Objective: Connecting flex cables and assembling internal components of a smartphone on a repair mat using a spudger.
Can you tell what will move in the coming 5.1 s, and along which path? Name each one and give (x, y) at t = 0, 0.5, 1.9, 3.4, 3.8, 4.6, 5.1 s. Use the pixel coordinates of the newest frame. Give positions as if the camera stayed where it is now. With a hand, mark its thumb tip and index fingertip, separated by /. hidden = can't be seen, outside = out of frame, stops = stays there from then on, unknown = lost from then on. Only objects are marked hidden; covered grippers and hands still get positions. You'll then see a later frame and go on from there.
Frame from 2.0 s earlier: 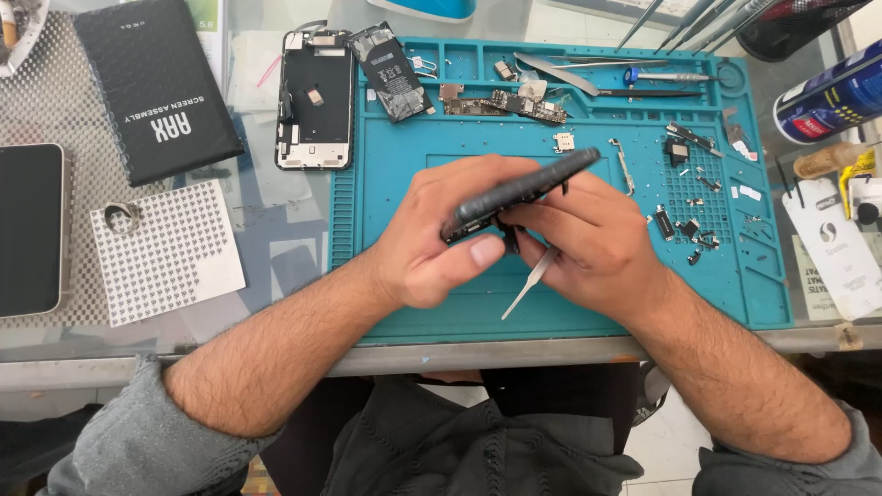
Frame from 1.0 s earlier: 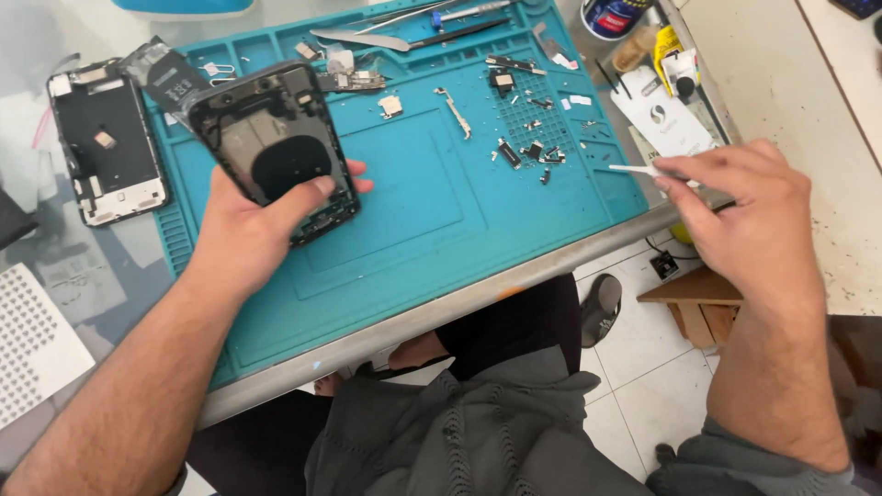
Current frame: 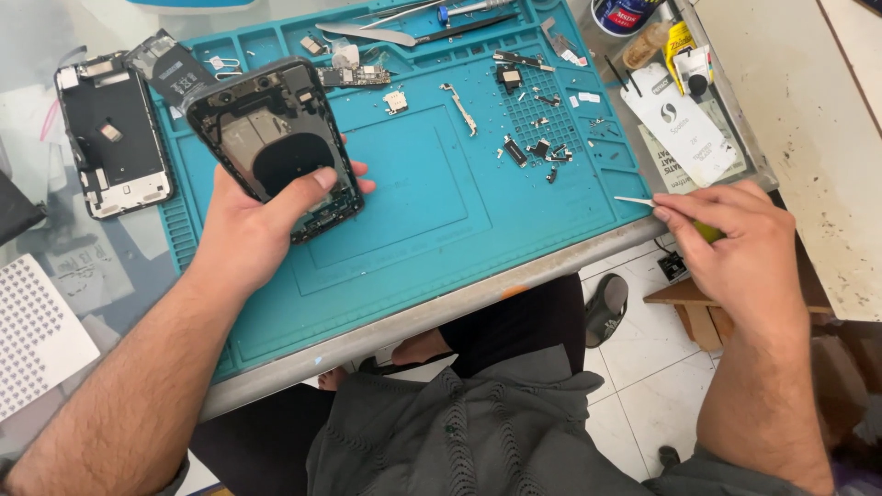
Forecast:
thin silver metal spudger: (671, 208) (527, 175) (377, 154) (400, 141) (479, 200) stops
small amber needle-tip bottle: (644, 47) (644, 47) (644, 47) (644, 47) (644, 47) (666, 38) (681, 191)
left hand: (333, 171)/(337, 163) (335, 191)/(350, 154) (323, 191)/(338, 183) (329, 180)/(351, 150) stops
right hand: (660, 211)/(655, 201) (518, 176)/(521, 167) (367, 154)/(346, 167) (390, 147)/(384, 141) (474, 198)/(466, 195) (639, 42)/(656, 42) (664, 202)/(704, 168)

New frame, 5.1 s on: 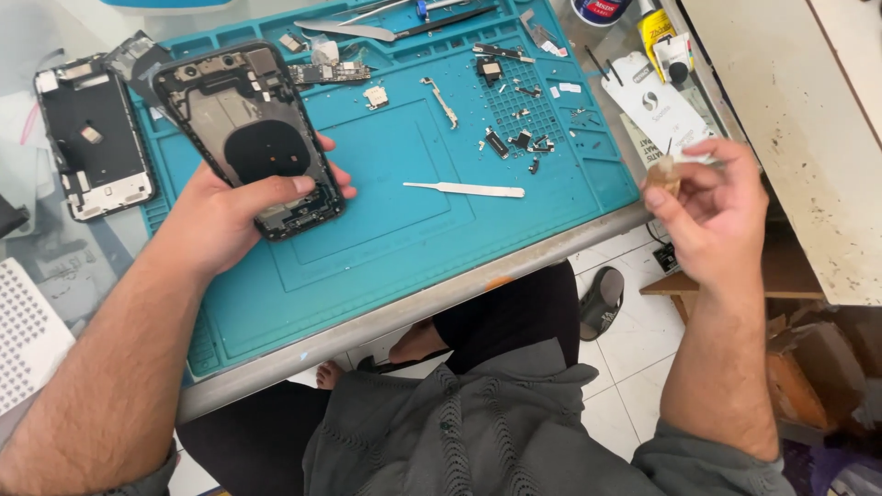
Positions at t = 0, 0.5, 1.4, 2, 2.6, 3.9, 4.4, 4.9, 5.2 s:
black phone rear housing: (254, 141) (250, 140) (250, 141) (249, 140) (251, 138) (261, 145) (487, 121) (493, 146) (470, 149)
thin silver metal spudger: (466, 189) (466, 189) (466, 189) (466, 189) (466, 189) (573, 179) (666, 209) (648, 200) (651, 191)
small amber needle-tip bottle: (663, 179) (661, 204) (657, 207) (657, 207) (661, 130) (651, 130) stops
left hand: (309, 183)/(328, 151) (307, 185)/(329, 151) (306, 186)/(328, 152) (306, 186)/(328, 153) (307, 186)/(329, 152) (284, 198)/(306, 160) (467, 165)/(488, 121) (476, 178)/(495, 137) (466, 182)/(482, 144)
right hand: (647, 191)/(685, 156) (648, 198)/(644, 185) (642, 200)/(641, 188) (643, 198)/(643, 188) (638, 137)/(671, 109) (567, 191)/(553, 176) (652, 209)/(655, 196) (641, 201)/(637, 196) (645, 191)/(641, 185)

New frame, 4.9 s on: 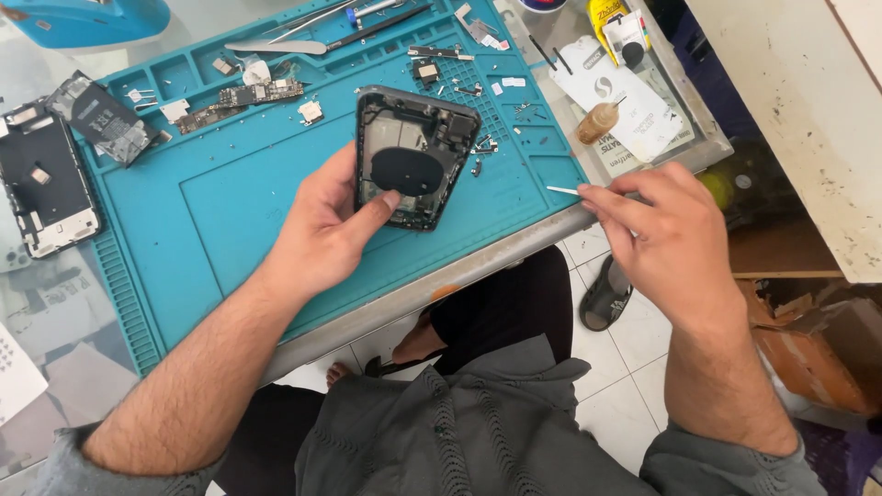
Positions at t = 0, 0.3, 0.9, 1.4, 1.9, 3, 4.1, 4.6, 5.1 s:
black phone rear housing: (411, 158) (389, 163) (393, 160) (404, 156) (407, 156) (410, 155) (412, 152) (408, 140) (409, 140)
thin silver metal spudger: (595, 197) (598, 188) (603, 189) (535, 209) (489, 213) (463, 214) (455, 209) (448, 182) (440, 185)
left hand: (396, 192)/(411, 149) (390, 196)/(400, 158) (394, 195)/(402, 157) (402, 202)/(405, 140) (406, 195)/(405, 139) (409, 213)/(404, 147) (390, 203)/(397, 142) (389, 204)/(384, 156) (389, 205)/(385, 152)
right hand: (587, 199)/(581, 194) (590, 188)/(584, 183) (602, 189)/(588, 186) (531, 211)/(523, 202) (490, 212)/(485, 211) (477, 224)/(444, 213) (466, 207)/(449, 206) (463, 180)/(438, 190) (433, 193)/(432, 188)

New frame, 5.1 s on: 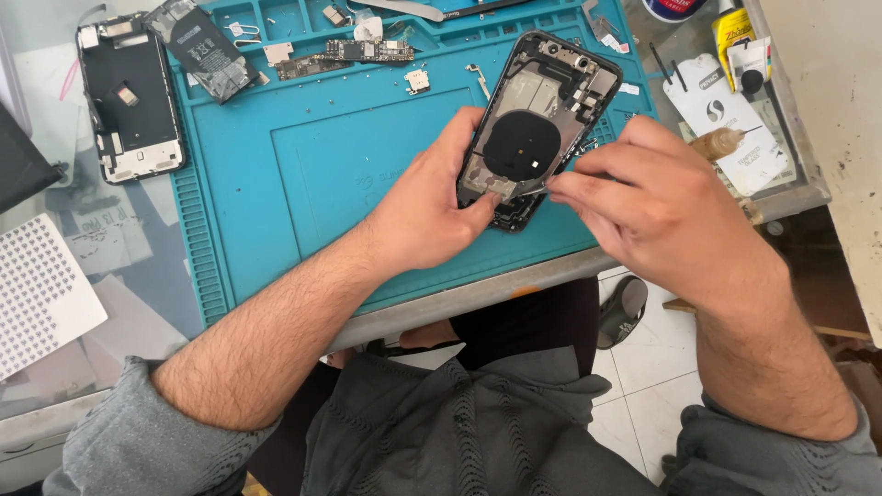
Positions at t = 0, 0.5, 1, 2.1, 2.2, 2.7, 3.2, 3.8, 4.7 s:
right hand: (553, 190)/(556, 185) (570, 185)/(557, 187) (575, 190)/(559, 192) (571, 195)/(568, 195) (568, 194)/(565, 196) (571, 197)/(568, 196) (569, 194)/(564, 196) stops

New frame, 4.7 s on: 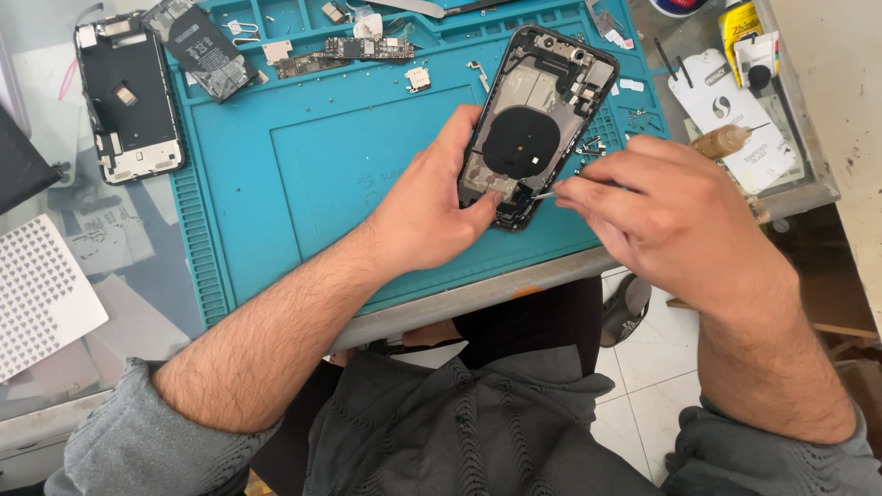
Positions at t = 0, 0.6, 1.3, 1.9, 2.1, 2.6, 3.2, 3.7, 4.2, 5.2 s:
black phone rear housing: (535, 127) (535, 128) (535, 128) (535, 127) (537, 127) (533, 127) (518, 132) (506, 127) (513, 131) (537, 132)
thin silver metal spudger: (575, 186) (574, 186) (572, 186) (573, 187) (575, 184) (733, 180) (716, 232) (691, 233) (700, 217) (583, 195)
left hand: (498, 193)/(502, 132) (498, 192)/(503, 130) (498, 192)/(505, 132) (496, 192)/(504, 132) (497, 192)/(505, 134) (498, 191)/(506, 128) (504, 191)/(506, 131) (503, 190)/(502, 121) (506, 186)/(506, 131) (520, 191)/(511, 136)
right hand: (566, 194)/(568, 198) (571, 193)/(566, 196) (568, 189)/(560, 193) (572, 193)/(565, 195) (574, 184)/(568, 188) (732, 174)/(738, 175) (705, 236)/(705, 217) (687, 233)/(685, 224) (695, 218)/(697, 210) (580, 196)/(578, 194)

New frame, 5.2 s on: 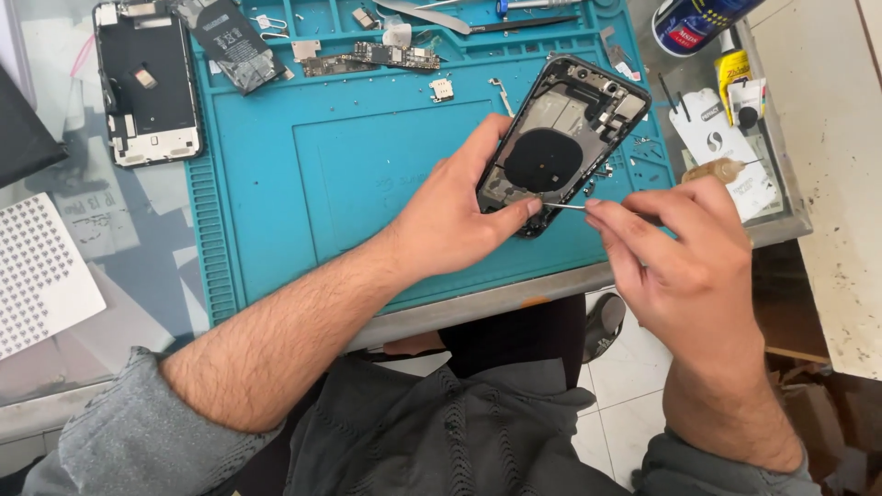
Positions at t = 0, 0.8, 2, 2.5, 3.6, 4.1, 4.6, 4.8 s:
right hand: (592, 211)/(593, 208) (596, 202)/(573, 206) stops

